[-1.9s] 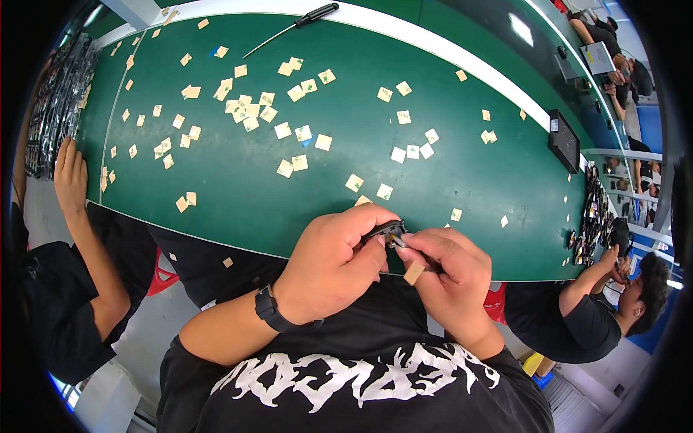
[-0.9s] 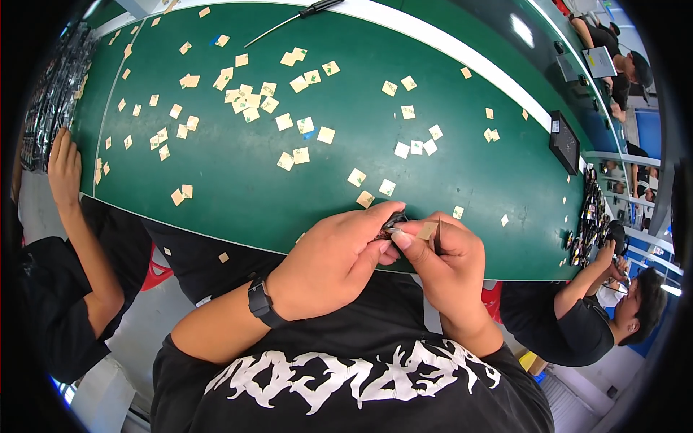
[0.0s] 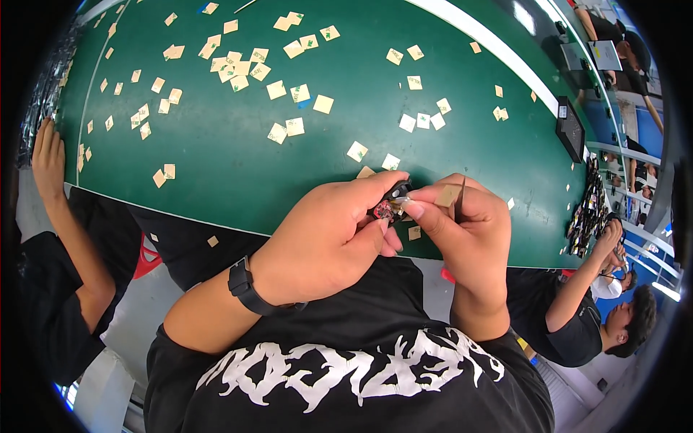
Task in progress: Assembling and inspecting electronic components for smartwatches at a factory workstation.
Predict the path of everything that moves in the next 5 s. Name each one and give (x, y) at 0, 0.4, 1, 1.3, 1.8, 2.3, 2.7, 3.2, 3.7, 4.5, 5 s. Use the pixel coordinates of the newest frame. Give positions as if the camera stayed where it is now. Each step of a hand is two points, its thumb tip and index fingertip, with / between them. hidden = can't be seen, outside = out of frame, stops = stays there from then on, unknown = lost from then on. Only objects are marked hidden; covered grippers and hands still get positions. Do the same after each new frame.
black smartwatch case with circuit board: (392, 202) (390, 204) (385, 208) (384, 207) (385, 201) (396, 216) (396, 219) (393, 220) (395, 216) (391, 206) (393, 203)
metal tweezers: (460, 201) (460, 211) (447, 241) (443, 235) (446, 234) (399, 265) (389, 269) (398, 278) (415, 276) (434, 237) (445, 225)
tan adhesive backing square: (447, 196) (447, 208) (432, 237) (427, 236) (435, 230) (414, 252) (397, 269) (376, 289) (391, 289) (418, 246) (438, 221)
left hand: (379, 226)/(405, 181) (384, 222)/(403, 194) (371, 221)/(398, 203) (368, 223)/(393, 198) (371, 223)/(397, 180) (377, 239)/(409, 184) (374, 246)/(416, 193) (378, 243)/(413, 198) (379, 236)/(413, 190) (374, 219)/(404, 176) (380, 216)/(403, 173)
right hand: (410, 207)/(408, 200) (410, 215)/(410, 203) (398, 237)/(398, 213) (396, 230)/(398, 210) (405, 221)/(414, 206) (410, 245)/(404, 228) (414, 251)/(409, 236) (413, 250)/(414, 243) (412, 252)/(412, 234) (401, 224)/(407, 208) (400, 216)/(404, 201)

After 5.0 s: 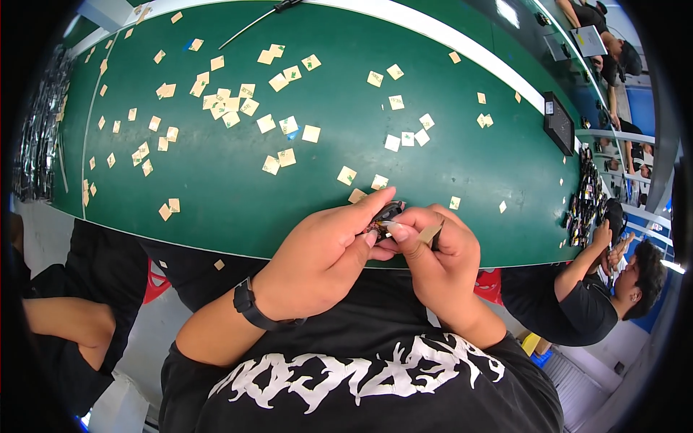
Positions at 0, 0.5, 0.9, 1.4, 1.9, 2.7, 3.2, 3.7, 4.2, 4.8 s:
black smartwatch case with circuit board: (384, 220) (386, 220) (385, 221) (376, 221) (377, 223) (363, 218) (359, 218) (283, 219) (227, 236) (268, 255)
metal tweezers: (436, 236) (432, 244) (440, 233) (432, 226) (391, 272) (381, 261) (402, 247) (335, 223) (276, 235) (316, 270)
tan adhesive backing square: (429, 233) (418, 249) (438, 222) (433, 218) (368, 278) (359, 269) (375, 253) (317, 209) (254, 210) hidden
left hand: (373, 233)/(392, 190) (377, 234)/(395, 196) (373, 235)/(394, 195) (374, 235)/(394, 195) (371, 234)/(387, 198) (356, 228)/(377, 192) (339, 220)/(371, 190) (250, 237)/(294, 182) (203, 253)/(243, 190) (252, 265)/(272, 176)
right hand: (392, 231)/(396, 217) (398, 227)/(399, 216) (398, 224)/(393, 222) (384, 223)/(388, 215) (382, 257)/(389, 224) (370, 256)/(372, 204) (376, 244)/(375, 186) (286, 248)/(302, 184) (225, 255)/(245, 213) (280, 272)/(286, 247)

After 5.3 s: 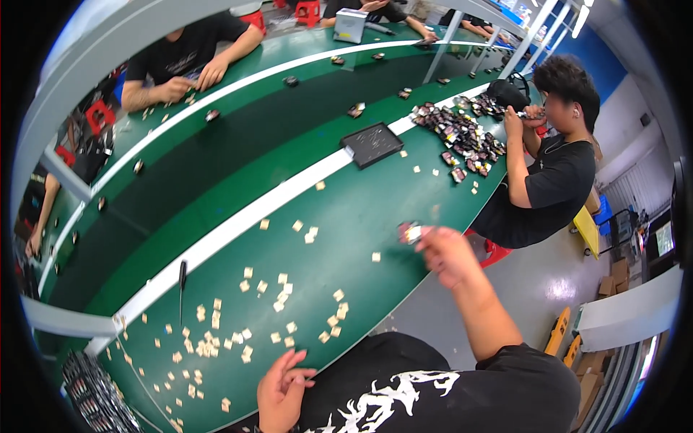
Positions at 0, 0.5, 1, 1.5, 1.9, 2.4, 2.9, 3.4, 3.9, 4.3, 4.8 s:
black smartwatch case with circuit board: (409, 233) (491, 142) hidden hidden hidden hidden hidden hidden hidden hidden hidden
black smartwatch case with circuit board: (458, 174) (458, 174) (458, 174) (461, 178) (445, 195) (312, 364) (266, 374) (261, 368) (262, 360) (265, 356) (262, 362)
metal tweezers: (430, 240) (485, 158) (505, 122) (480, 159) (446, 203) (327, 369) (308, 356) (322, 347) (299, 352) (294, 352) (309, 343)
left hand: (302, 376)/(292, 350) (293, 375)/(284, 359) (284, 383)/(275, 367) (287, 374)/(282, 361) (299, 368)/(297, 354) (291, 367)/(297, 343) (281, 374)/(274, 347) (267, 364)/(263, 350) (278, 359)/(267, 343) (282, 356)/(272, 342) (273, 357)/(270, 345)
right hand: (428, 231)/(428, 242) (492, 134)/(492, 137) (503, 126)/(502, 126) (450, 194)/(457, 183) (443, 205)/(446, 198) (333, 368)/(328, 358) (304, 367)/(318, 359) (307, 362)/(348, 349) (308, 359)/(307, 352) (309, 353)/(306, 350) (305, 354)/(297, 340)

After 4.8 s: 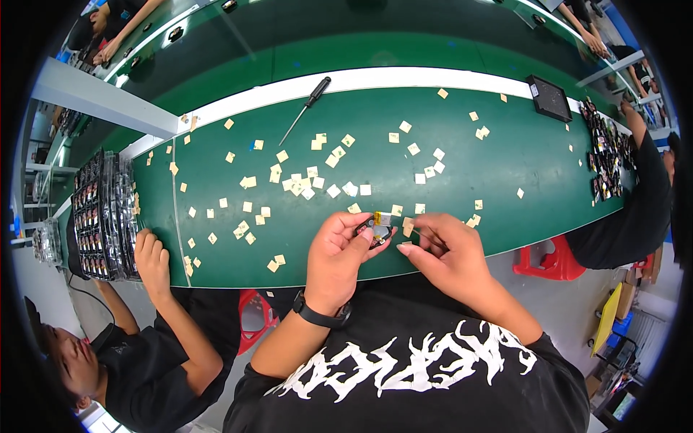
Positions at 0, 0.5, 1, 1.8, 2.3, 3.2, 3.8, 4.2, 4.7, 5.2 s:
black smartwatch case with circuit board: (375, 231) (374, 230) (374, 232) (366, 235) (362, 235) (162, 236) (180, 240) hidden hidden hidden
black smartwatch case with circuit board: hidden hidden hidden hidden hidden (587, 159) (491, 203) (389, 231) (385, 222) (384, 226)
metal tweezers: (424, 235) (398, 243) (413, 237) (412, 228) (405, 218) (451, 234) (478, 244) (437, 237) (407, 229) (405, 230)
tan adhesive backing square: (408, 226) (384, 251) (392, 236) (398, 207) (390, 201) hidden hidden hidden hidden hidden
left hand: (368, 231)/(371, 216) (372, 236)/(371, 221) (372, 236)/(369, 223) (370, 243)/(368, 226) (361, 240)/(356, 222) (165, 233)/(158, 228) (378, 241)/(372, 205) (386, 237)/(389, 208) (380, 232)/(381, 202) (380, 234)/(384, 206)
right hand: (411, 245)/(413, 225) (405, 247)/(394, 232) (393, 239)/(389, 230) (381, 236)/(388, 234) (381, 235)/(395, 232) (587, 164)/(590, 164) (489, 228)/(491, 217) (430, 242)/(433, 235) (411, 239)/(421, 235) (407, 236)/(412, 229)

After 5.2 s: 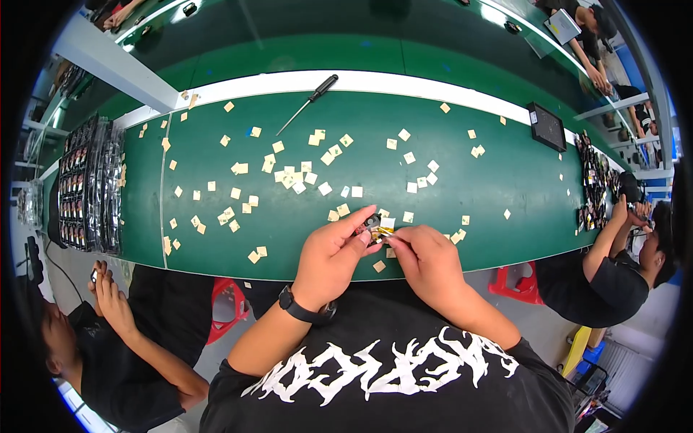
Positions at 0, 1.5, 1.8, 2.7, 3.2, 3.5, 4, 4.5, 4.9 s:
black smartwatch case with circuit board: (374, 228) (375, 232) (359, 226) (181, 203) (157, 213) stops
black smartwatch case with circuit board: hidden hidden hidden (576, 220) (566, 214) (412, 237) (353, 227) (357, 218) (354, 221)
metal tweezers: (392, 236) (406, 211) hidden hidden hidden (419, 270) (395, 237) (379, 229) (372, 226)
left hand: (366, 237)/(373, 210) (363, 242)/(371, 213) (361, 235)/(363, 203) (176, 201)/(171, 185) (196, 209)/(181, 195) (378, 246)/(381, 216) (347, 232)/(345, 207) (347, 224)/(352, 198) (341, 223)/(353, 199)
right hand: (393, 243)/(399, 236) (373, 231)/(393, 229) (424, 211)/(422, 212) (570, 224)/(579, 227) (556, 221)/(560, 222) (418, 253)/(414, 243) (396, 245)/(398, 238) (385, 238)/(393, 233) (379, 233)/(389, 230)

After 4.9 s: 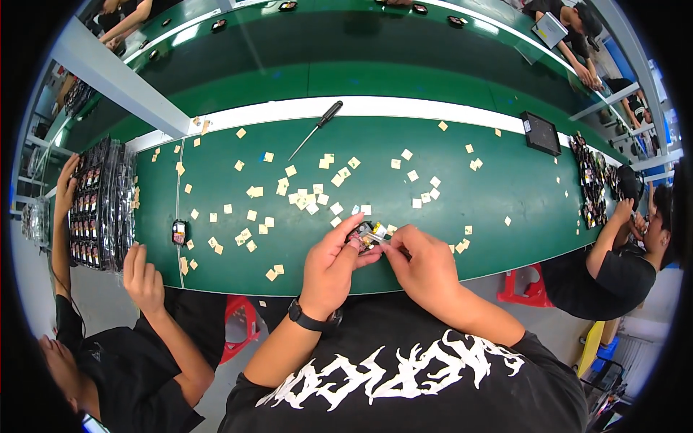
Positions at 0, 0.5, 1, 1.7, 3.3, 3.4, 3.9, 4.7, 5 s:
black smartwatch case with circuit board: (366, 236) (371, 239) (362, 239) (362, 236) (157, 230) stops
black smartwatch case with circuit board: hidden hidden hidden hidden (583, 215) (583, 214) (585, 211) (382, 248) (364, 239)
metal tweezers: (382, 240) (405, 238) (399, 250) hidden hidden hidden hidden (425, 284) (432, 249)
left hand: (353, 239)/(363, 216) (360, 248)/(370, 221) (363, 243)/(365, 220) (356, 247)/(358, 228) (157, 230)/(146, 226) (159, 230)/(146, 225) (193, 231)/(179, 220) (379, 259)/(379, 232) (364, 247)/(363, 227)
right hand: (389, 246)/(398, 244) (391, 252)/(392, 225) (390, 257)/(386, 238) (370, 242)/(369, 243) (581, 217)/(585, 219) (581, 215)/(584, 217) (579, 218)/(582, 215) (422, 269)/(420, 253) (422, 254)/(428, 251)

